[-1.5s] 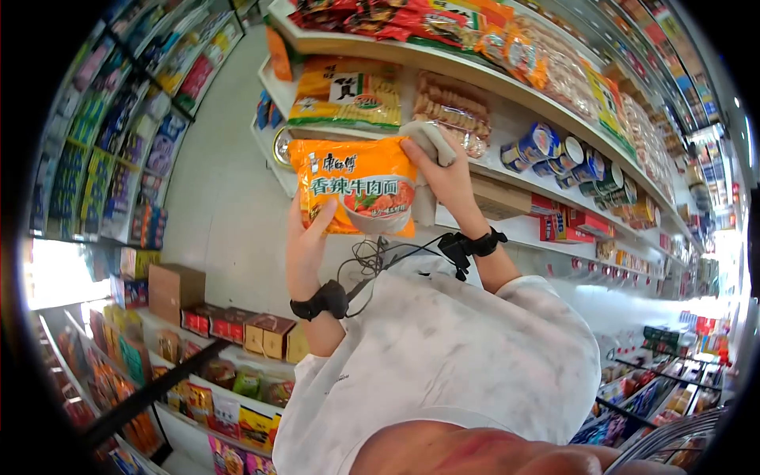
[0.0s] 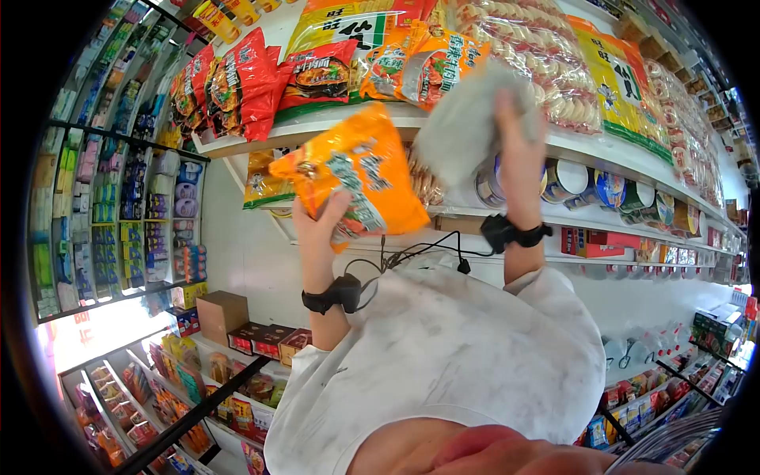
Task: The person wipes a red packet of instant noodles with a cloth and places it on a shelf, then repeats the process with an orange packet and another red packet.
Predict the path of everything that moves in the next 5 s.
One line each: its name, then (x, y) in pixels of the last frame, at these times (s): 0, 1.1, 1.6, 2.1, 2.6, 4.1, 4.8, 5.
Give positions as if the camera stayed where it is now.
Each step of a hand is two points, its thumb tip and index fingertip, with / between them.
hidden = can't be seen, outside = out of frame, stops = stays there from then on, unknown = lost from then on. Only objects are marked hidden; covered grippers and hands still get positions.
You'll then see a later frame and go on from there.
orange instant noodle packet: (353, 176) (299, 218) (287, 239) (273, 255) (266, 254) (247, 270) (210, 348) (204, 375)
grey cloth: (473, 122) hidden hidden hidden (524, 70) (524, 70) (524, 70) hidden
orange instant noodle packet: (449, 64) (524, 63) (531, 107) (498, 114) (358, 155) hidden hidden hidden
orange BIG instant noodle packet: (394, 67) (394, 67) (394, 67) (394, 67) (394, 67) (375, 56) (215, 342) (219, 358)
left hand: (341, 194)/(326, 177) (286, 230)/(276, 216) (273, 252)/(262, 234) (261, 269)/(252, 249) (247, 267)/(251, 248) (244, 276)/(241, 260) (227, 356)/(224, 341) (223, 385)/(218, 373)
right hand: (504, 100)/(507, 93) (557, 98)/(547, 67) (549, 188)/(558, 136) (520, 217)/(529, 155) (335, 224)/(339, 183) (391, 94)/(401, 72) (212, 345)/(173, 319) (212, 353)/(201, 331)

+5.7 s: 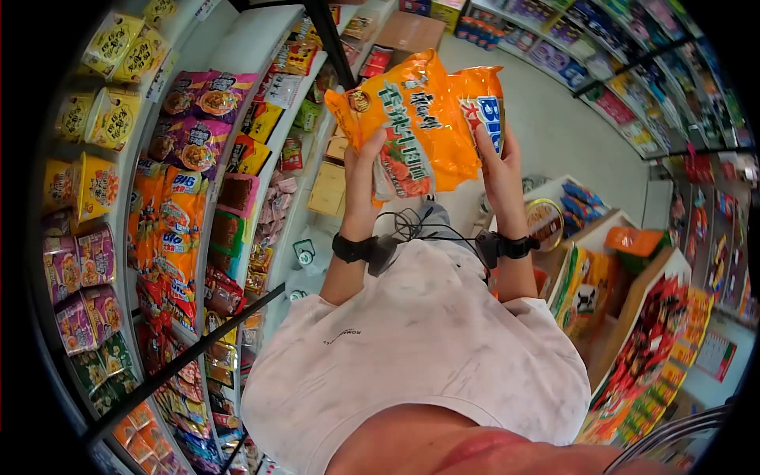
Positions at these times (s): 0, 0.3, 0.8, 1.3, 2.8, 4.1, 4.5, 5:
orange instant noodle packet: (404, 128) (424, 43) (389, 9) (340, 15) outside (282, 36) outside outside
orange BIG instant noodle packet: (477, 113) (476, 38) outside outside (303, 25) hidden outside outside
left hand: (377, 135)/(385, 118) (391, 41)/(402, 38) (377, 16)/(367, 16) (323, 34)/(318, 32) (288, 40)/(277, 35) (262, 44)/(259, 47) outside outside
right hand: (481, 129)/(479, 115) (499, 46)/(482, 37) (435, 20)/outside (376, 23)/(380, 1) outside (309, 28)/(312, 24) outside outside

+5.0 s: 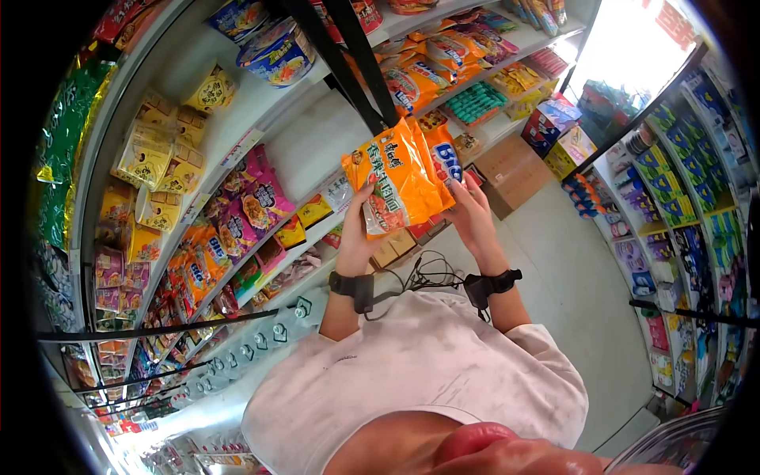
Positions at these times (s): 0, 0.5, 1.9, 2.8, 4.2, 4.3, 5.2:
orange instant noodle packet: (395, 178) (311, 168) (293, 130) hidden (274, 153) stops
orange BIG instant noodle packet: (439, 154) (419, 120) (460, 71) (419, 73) (409, 87) stops
left hand: (369, 191)/(380, 177) (301, 177)/(307, 169) (293, 137)/(284, 121) (304, 120)/(302, 112) (296, 229)/(291, 223) (296, 245)/(288, 238) (364, 458)/(362, 457)
right hand: (459, 181)/(452, 167) (465, 129)/(459, 124) (502, 88)/(492, 82) (441, 78)/(453, 78) (404, 144)/(396, 148) (392, 145)/(387, 153) (329, 294)/(329, 301)

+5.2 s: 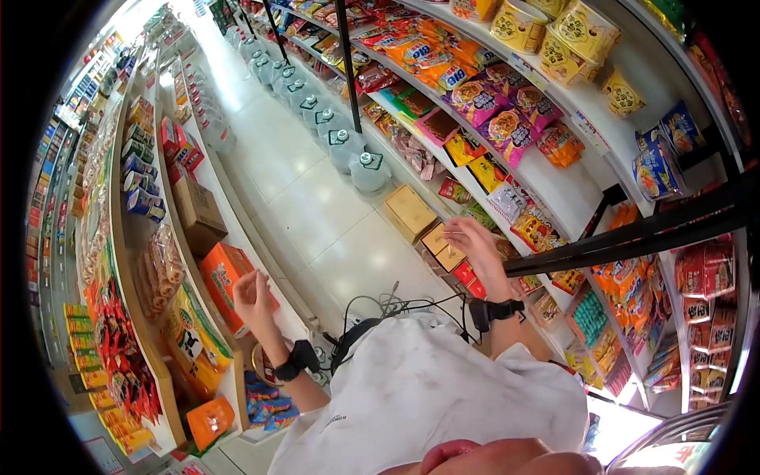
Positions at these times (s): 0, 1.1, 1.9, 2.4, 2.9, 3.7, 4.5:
pair of red instant noodle packets: (116, 344) (116, 344) (116, 344) (116, 344) (102, 309) (99, 279) (126, 235)
left hand: (259, 276)/(257, 273) (189, 230)/(190, 231) (145, 325)/(138, 329) (133, 345)/(128, 346) (126, 342)/(122, 342) (126, 342)/(122, 342) (109, 244)/(102, 260)
right hand: (464, 224)/(453, 221) (381, 143)/(371, 146) (186, 197)/(188, 198) (117, 345)/(86, 331) (101, 319)/(88, 305) (90, 281)/(93, 286) (120, 197)/(118, 213)

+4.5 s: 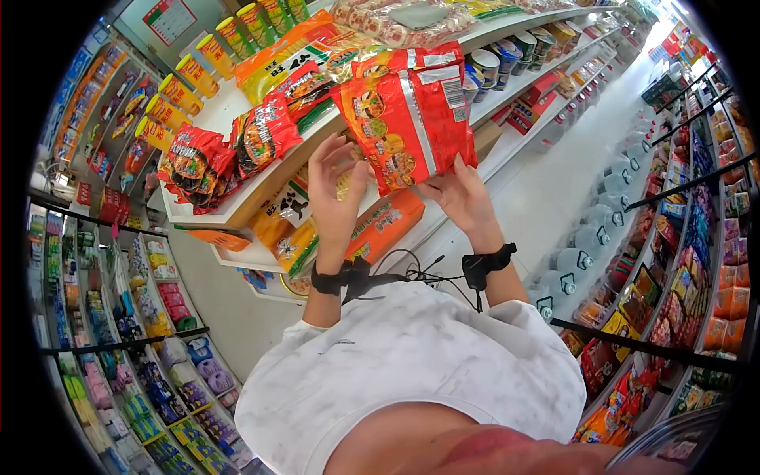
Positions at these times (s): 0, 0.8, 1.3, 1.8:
pair of red instant noodle packets: (406, 116) (371, 150) (303, 163) (267, 215)
left hand: (366, 166)/(338, 138) (379, 178)/(346, 164) (279, 190)/(259, 184) (270, 222)/(255, 218)
right hand: (460, 155)/(433, 141) (433, 184)/(415, 146) (314, 197)/(312, 162) (330, 221)/(293, 204)

